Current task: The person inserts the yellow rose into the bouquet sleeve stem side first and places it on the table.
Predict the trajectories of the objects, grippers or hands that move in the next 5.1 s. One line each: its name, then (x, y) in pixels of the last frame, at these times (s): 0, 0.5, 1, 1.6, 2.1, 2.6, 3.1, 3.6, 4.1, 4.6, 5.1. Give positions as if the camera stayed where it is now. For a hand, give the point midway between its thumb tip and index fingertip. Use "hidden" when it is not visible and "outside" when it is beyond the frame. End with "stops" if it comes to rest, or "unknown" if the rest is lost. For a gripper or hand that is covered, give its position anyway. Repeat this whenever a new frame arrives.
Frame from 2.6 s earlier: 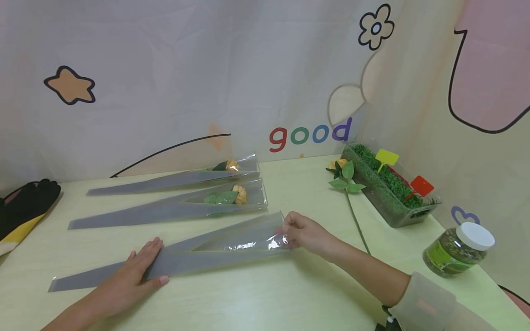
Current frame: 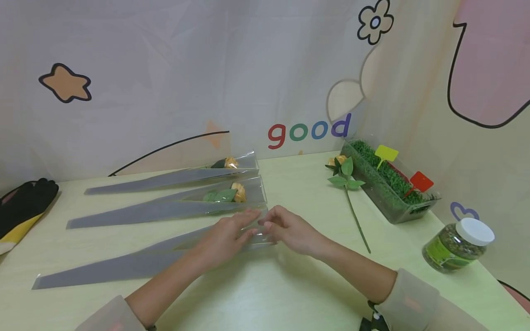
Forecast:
yellow rose with green stem: (346, 188) (346, 188) (346, 188) (346, 188) (345, 187) (343, 183) (339, 166) (340, 160) (333, 162) (318, 164) (307, 173)
left hand: (263, 217) (262, 215) (262, 215) (262, 216) (262, 217) (262, 216) (262, 215) (261, 214) (258, 207) stops
right hand: (268, 220) (309, 176) (344, 171) (343, 194) (343, 192) (340, 189) (335, 167) (335, 159) (331, 158) (317, 162) (307, 167)

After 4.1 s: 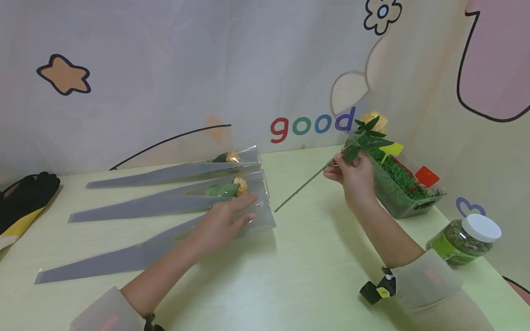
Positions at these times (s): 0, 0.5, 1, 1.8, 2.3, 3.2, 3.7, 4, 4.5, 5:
gray and clear bouquet sleeve: (164, 246) (164, 245) (165, 245) (170, 244) (174, 242) (167, 241) (165, 238) (166, 239) (195, 256) (166, 242)
yellow rose with green stem: (338, 157) (323, 160) (312, 169) (296, 178) (291, 178) (280, 180) (282, 181) (281, 182) (277, 188) (277, 187)
left hand: (260, 203) (260, 201) (261, 200) (264, 198) (268, 197) (260, 194) stops
right hand: (335, 153) (321, 158) (310, 162) (294, 169) (287, 171) (282, 179) (291, 170) (289, 170) (287, 173) (292, 167)

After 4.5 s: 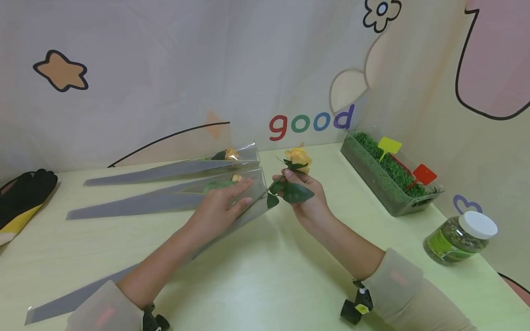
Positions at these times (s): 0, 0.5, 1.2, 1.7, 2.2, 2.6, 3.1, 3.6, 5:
gray and clear bouquet sleeve: (194, 253) (165, 239) (191, 255) (169, 238) (168, 238) (169, 236) stops
yellow rose with green stem: (276, 186) (275, 184) (269, 187) (260, 192) (255, 196) (253, 197) (252, 199) (250, 203) (235, 208)
right hand: (285, 170) (291, 165) (287, 167) (288, 168) (285, 173) (281, 177) (279, 182) (275, 186) (266, 184)

